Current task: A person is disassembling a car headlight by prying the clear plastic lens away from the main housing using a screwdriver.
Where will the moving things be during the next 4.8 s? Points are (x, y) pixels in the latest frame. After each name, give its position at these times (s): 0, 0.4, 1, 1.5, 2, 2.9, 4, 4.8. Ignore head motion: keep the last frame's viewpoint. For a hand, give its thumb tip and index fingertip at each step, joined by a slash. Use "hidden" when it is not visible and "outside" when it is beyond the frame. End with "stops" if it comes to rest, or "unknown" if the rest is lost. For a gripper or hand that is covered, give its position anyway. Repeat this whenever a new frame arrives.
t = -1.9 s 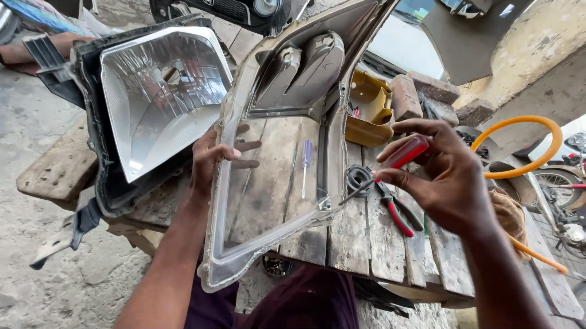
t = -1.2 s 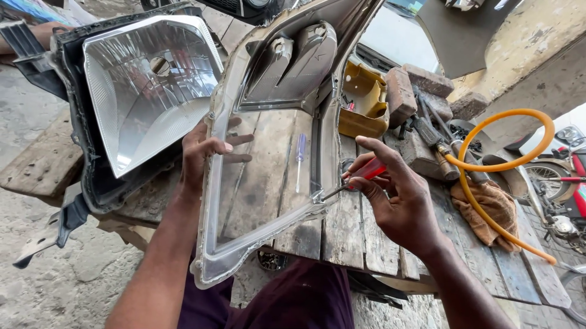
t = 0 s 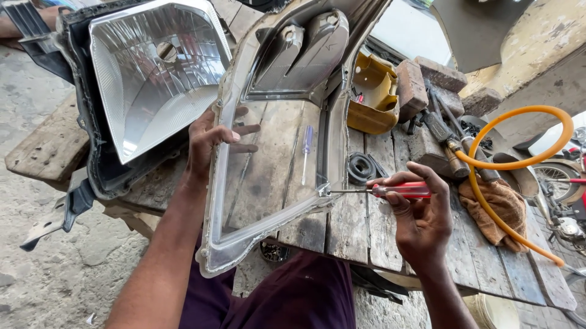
red-handled screwdriver: (379, 190) (379, 191) (377, 197) (366, 182) (357, 185) (365, 182) (362, 183) (358, 180)
right hand: (392, 193)/(410, 168) (392, 195)/(410, 167) (388, 203)/(407, 181) (363, 177)/(368, 179) (358, 192)/(355, 191) (366, 189)/(361, 190) (377, 182)/(363, 187) (389, 190)/(371, 184)

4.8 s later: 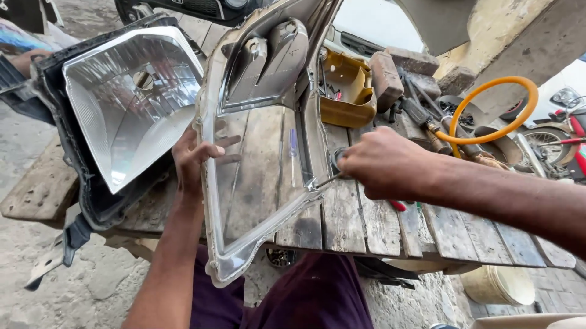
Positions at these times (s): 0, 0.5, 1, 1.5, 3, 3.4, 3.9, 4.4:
right hand: (374, 178)/(357, 175) (363, 172)/(356, 181) (346, 170)/(343, 166) (346, 163)/(369, 185) (355, 173)/(343, 173) (354, 178)/(343, 175) (347, 177)/(353, 182) (353, 171)/(369, 193)

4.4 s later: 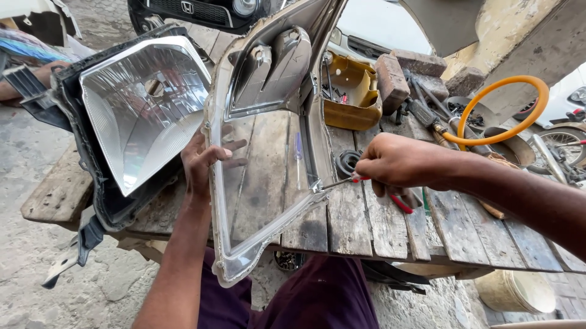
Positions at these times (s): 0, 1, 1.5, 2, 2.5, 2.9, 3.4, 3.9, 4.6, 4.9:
red-handled screwdriver: (358, 177) (358, 172) (358, 177) (358, 178) (355, 170) (358, 173) (343, 169) (328, 178) stops
right hand: (358, 173)/(373, 195) (369, 179)/(348, 171) (355, 176)/(361, 189) (355, 173)/(359, 186) (357, 176)/(343, 174) (357, 170)/(348, 172) (341, 187)/(331, 168) (325, 191)/(327, 186) (327, 188)/(332, 188) (327, 187)/(331, 190)

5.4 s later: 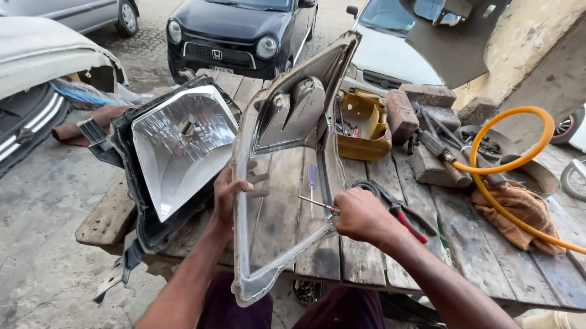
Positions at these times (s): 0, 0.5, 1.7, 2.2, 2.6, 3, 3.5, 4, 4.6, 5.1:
red-handled screwdriver: (336, 210) (333, 209) (331, 207) (365, 120) (364, 136) (379, 112) (350, 125) (353, 120) (380, 115) (360, 86)
right hand: (337, 218)/(342, 221) (337, 220)/(345, 221) (341, 217)/(348, 217) (364, 126)/(364, 123) (356, 146)/(364, 143) (368, 121)/(368, 126) (341, 129)/(345, 133) (346, 135)/(355, 134) (371, 119)/(373, 111) (354, 74)/(369, 51)

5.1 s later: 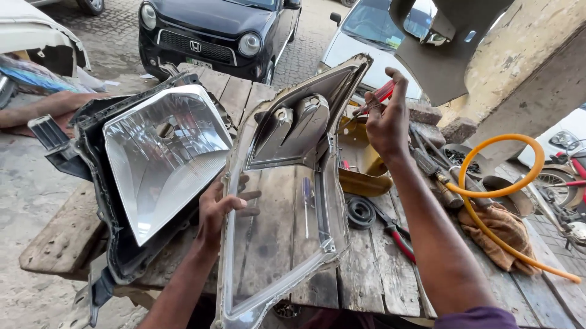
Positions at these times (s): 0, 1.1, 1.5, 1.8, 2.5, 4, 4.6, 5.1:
red-handled screwdriver: (372, 103) (361, 104) (361, 94) (365, 79) (358, 91) (360, 94) (354, 97) (361, 97)
right hand: (366, 90)/(385, 68) (387, 72)/(372, 90) (389, 65)/(363, 82) (383, 55)/(368, 83) (379, 72)/(362, 86) (374, 67)/(370, 89) (373, 64)/(359, 82) (382, 70)/(367, 90)

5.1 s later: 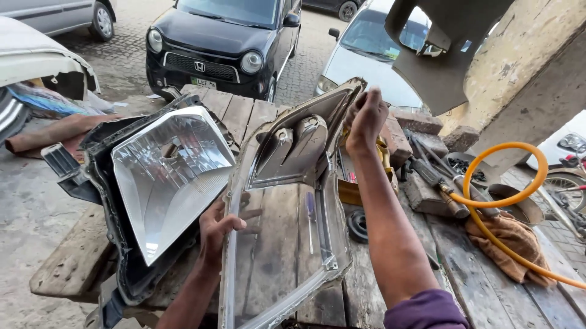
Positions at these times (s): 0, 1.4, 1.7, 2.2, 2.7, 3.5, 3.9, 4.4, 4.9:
clear headlight lens with chrome trim: (286, 201) (321, 190) (309, 194) (284, 212) (281, 216) (275, 217) (274, 220) (272, 219) (277, 217)
red-handled screwdriver: (355, 114) (431, 162) (425, 174) (400, 201) (390, 211) (384, 207) (388, 208) (383, 205) (389, 207)
left hand: (241, 227)/(245, 192) (267, 189)/(287, 144) (249, 171)/(272, 148) (230, 191)/(245, 172) (227, 189)/(241, 183) (229, 188)/(239, 188) (228, 186)/(239, 187) (226, 186)/(235, 190) (231, 188)/(240, 184)
right hand: (374, 88)/(360, 108) (455, 139)/(445, 160) (452, 151)/(439, 170) (401, 189)/(397, 196) (392, 215)/(383, 209) (389, 217)/(376, 208) (394, 219)/(395, 217) (404, 214)/(400, 213) (398, 213)/(394, 211)

